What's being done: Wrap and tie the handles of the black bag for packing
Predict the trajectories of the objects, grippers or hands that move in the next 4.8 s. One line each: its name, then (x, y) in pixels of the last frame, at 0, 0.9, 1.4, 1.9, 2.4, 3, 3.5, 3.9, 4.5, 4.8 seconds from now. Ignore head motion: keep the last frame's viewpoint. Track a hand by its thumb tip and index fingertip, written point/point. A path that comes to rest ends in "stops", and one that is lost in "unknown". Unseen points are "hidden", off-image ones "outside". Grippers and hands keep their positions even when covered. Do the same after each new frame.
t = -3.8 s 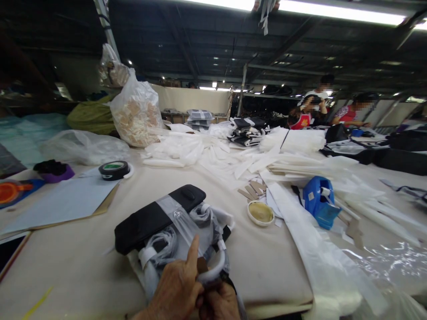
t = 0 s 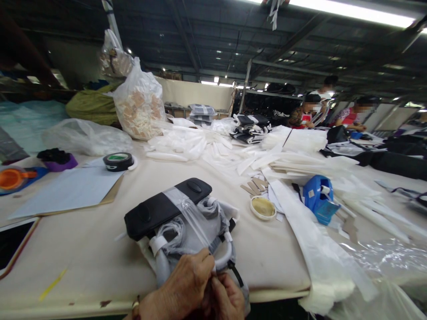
left hand: (203, 270)/(209, 277) (207, 274)/(213, 286) (206, 282)/(214, 292) (204, 266)/(208, 281) (202, 272)/(208, 269) (202, 271)/(209, 270) (202, 268)/(209, 269) (203, 266)/(210, 269) (206, 274)/(210, 277) (204, 274)/(210, 277)
right hand: (214, 276)/(206, 287) (213, 273)/(210, 286) (220, 277)/(212, 294) (218, 273)/(210, 288) (217, 267)/(212, 277) (216, 269)/(212, 277) (216, 269)/(214, 276) stops

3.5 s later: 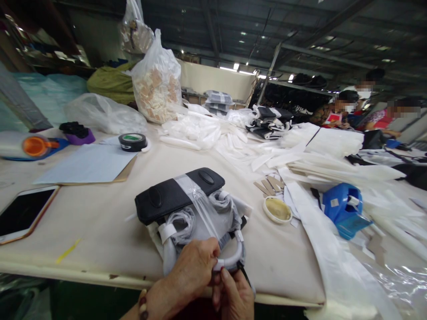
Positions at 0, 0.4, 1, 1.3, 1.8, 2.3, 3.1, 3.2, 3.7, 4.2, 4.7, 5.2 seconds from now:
left hand: (208, 261)/(216, 264) (209, 260)/(216, 265) (212, 268)/(216, 272) (210, 268)/(216, 272) (210, 265)/(216, 271) (210, 262)/(215, 271) (213, 271)/(217, 269) (209, 272)/(217, 269) (209, 271)/(216, 273) (209, 271)/(214, 279) stops
right hand: (224, 267)/(220, 272) (224, 268)/(220, 270) (225, 269)/(220, 269) (226, 269)/(220, 269) (225, 271)/(220, 269) (225, 270)/(220, 270) (225, 272)/(220, 269) (226, 273)/(219, 269) (228, 273)/(221, 272) (224, 280)/(217, 274) (218, 278)/(215, 267) (220, 270)/(217, 283)

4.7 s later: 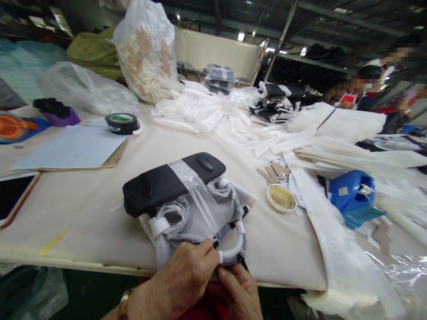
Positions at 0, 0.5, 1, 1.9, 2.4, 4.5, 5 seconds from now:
left hand: (209, 263)/(212, 272) (210, 261)/(214, 270) (208, 276)/(220, 275) (209, 255)/(217, 251) (219, 301)/(222, 314) unknown
right hand: (216, 269)/(213, 257) (219, 261)/(215, 272) (227, 266)/(227, 274) (225, 254)/(215, 259) (225, 256)/(219, 260) unknown

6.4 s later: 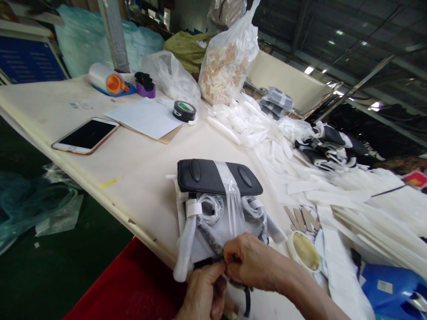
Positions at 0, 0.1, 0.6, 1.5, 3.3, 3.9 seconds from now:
left hand: (227, 254)/(220, 288) (227, 253)/(221, 287) (228, 270)/(226, 284) (230, 268)/(224, 286) unknown
right hand: (236, 270)/(230, 276) (236, 269)/(229, 274) (234, 272)/(230, 271) (242, 267)/(230, 266) unknown

